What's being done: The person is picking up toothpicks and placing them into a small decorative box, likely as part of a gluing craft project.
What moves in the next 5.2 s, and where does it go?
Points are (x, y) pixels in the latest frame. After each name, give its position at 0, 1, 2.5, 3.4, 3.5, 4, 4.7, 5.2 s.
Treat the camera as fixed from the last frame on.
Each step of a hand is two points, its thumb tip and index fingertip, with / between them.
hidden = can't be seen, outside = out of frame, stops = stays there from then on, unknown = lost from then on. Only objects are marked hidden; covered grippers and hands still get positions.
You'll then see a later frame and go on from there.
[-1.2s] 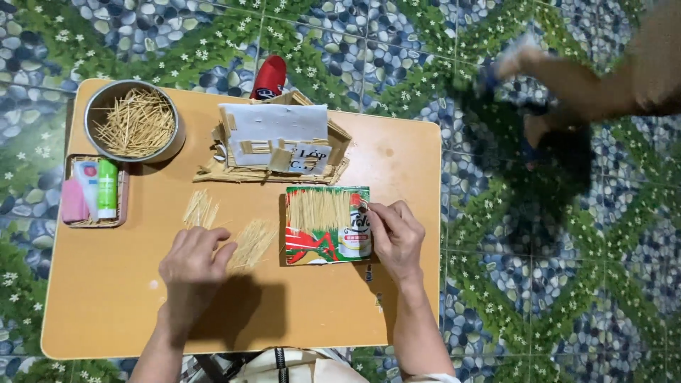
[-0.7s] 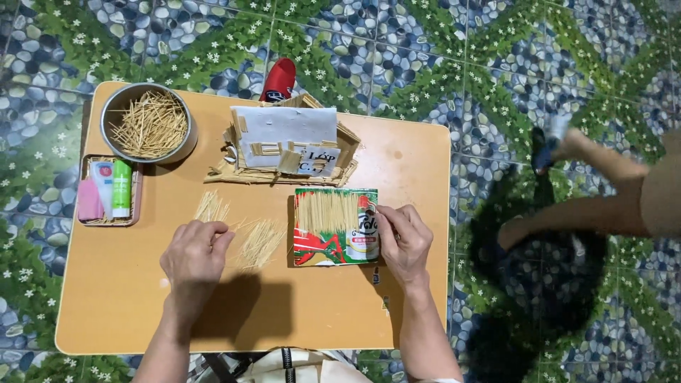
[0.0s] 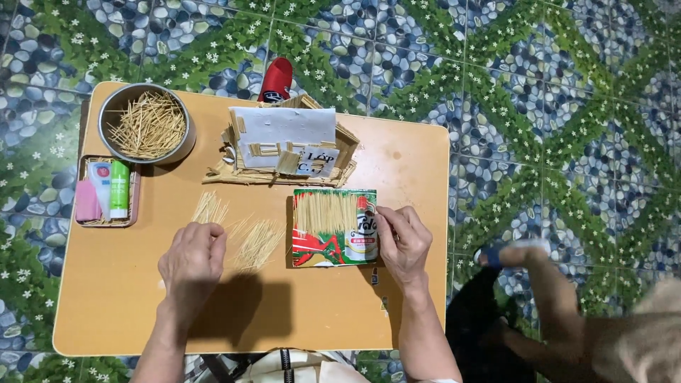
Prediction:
single wooden toothpick: hidden hidden (320, 272) (325, 263) (336, 249) (362, 213) (363, 216) hidden
left hand: (223, 236)/(217, 234) (229, 232)/(223, 231) (313, 271)/(321, 272) (320, 278)/(328, 277) (318, 279)/(324, 280) (273, 260)/(276, 257) (223, 251)/(223, 245) (216, 245)/(216, 241)
right hand: (380, 214)/(375, 210) (377, 215)/(373, 211) (324, 275)/(326, 276) (329, 270)/(330, 273) (344, 256)/(340, 259) (367, 216)/(365, 209) (372, 224)/(366, 217) (370, 225)/(366, 217)

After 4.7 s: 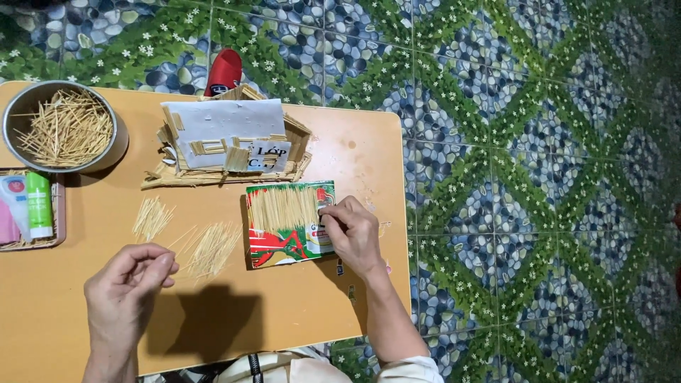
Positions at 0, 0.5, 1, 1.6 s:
left hand: (167, 263)/(166, 256) (156, 258)/(157, 253) (164, 247)/(160, 244) (155, 245)/(152, 242)

